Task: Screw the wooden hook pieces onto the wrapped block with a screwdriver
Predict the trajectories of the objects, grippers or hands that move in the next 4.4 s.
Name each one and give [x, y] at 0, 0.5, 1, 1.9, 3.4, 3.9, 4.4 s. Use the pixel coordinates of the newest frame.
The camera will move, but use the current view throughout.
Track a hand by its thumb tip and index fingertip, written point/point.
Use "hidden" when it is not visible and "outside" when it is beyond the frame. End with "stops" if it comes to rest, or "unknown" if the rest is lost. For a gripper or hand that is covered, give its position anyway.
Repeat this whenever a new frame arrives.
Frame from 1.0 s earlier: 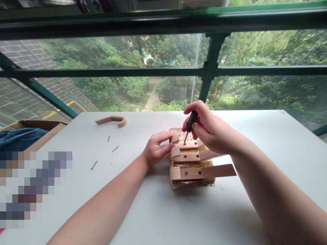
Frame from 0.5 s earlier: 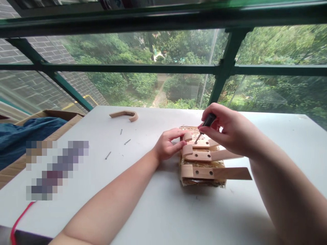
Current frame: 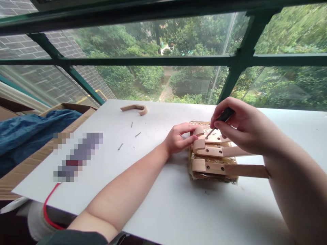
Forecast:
right hand: [218, 127]/[216, 120] [221, 125]/[216, 112] [217, 122]/[222, 119] [223, 117]/[220, 116] [221, 119]/[212, 100] [215, 118]/[211, 103] [216, 120]/[205, 103]

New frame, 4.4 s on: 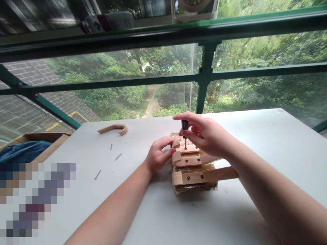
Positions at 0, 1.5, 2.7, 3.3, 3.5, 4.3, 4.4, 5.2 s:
black-handled screwdriver: [185, 131] [191, 130] [190, 129] [189, 132] [190, 130] stops
right hand: [186, 133]/[174, 120] [194, 134]/[189, 127] [188, 130]/[182, 119] [187, 135]/[185, 132] [191, 133]/[187, 128] [191, 133]/[186, 129] [190, 134]/[188, 131] [187, 133]/[194, 131]

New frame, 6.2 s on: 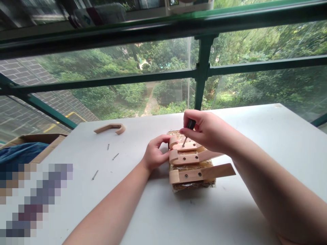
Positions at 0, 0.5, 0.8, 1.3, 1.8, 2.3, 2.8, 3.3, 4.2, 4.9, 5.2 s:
right hand: [183, 132]/[191, 131] [181, 127]/[185, 128] [191, 127]/[186, 127] [184, 130]/[179, 132] [193, 135]/[183, 129] [192, 136]/[187, 134] [188, 130]/[190, 127] [189, 134]/[185, 132] [184, 132]/[192, 127] [186, 128]/[190, 127] [186, 128]/[190, 128]

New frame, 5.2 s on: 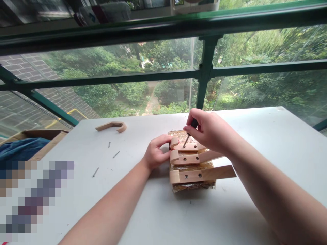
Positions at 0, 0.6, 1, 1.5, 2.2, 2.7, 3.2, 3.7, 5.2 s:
right hand: [188, 129]/[192, 128] [196, 129]/[187, 126] [194, 129]/[189, 125] [190, 131]/[198, 130] [184, 130]/[183, 129] [188, 132]/[189, 128] [188, 130]/[190, 128] [191, 133]/[186, 126] [194, 133]/[186, 127]

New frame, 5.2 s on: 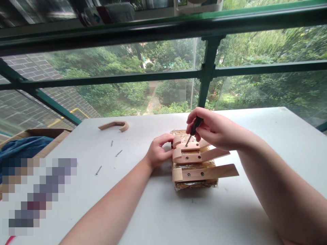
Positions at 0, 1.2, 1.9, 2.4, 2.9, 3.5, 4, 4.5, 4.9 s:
right hand: [197, 131]/[189, 126] [189, 128]/[190, 124] [198, 131]/[192, 125] [188, 133]/[196, 130] [189, 134]/[190, 132] [201, 133]/[190, 127] [194, 131]/[192, 127] [193, 127]/[193, 127] [200, 133]/[192, 129]

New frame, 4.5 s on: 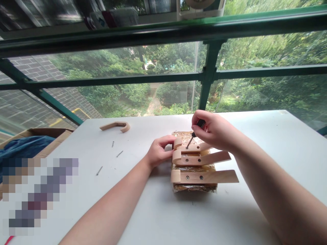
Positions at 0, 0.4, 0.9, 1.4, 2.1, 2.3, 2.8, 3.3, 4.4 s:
right hand: [194, 129]/[195, 129] [201, 135]/[193, 131] [195, 134]/[197, 131] [192, 133]/[195, 130] [194, 136]/[199, 134] [194, 135]/[200, 133] [197, 138]/[191, 135] [196, 137]/[196, 133] [201, 136]/[193, 133]

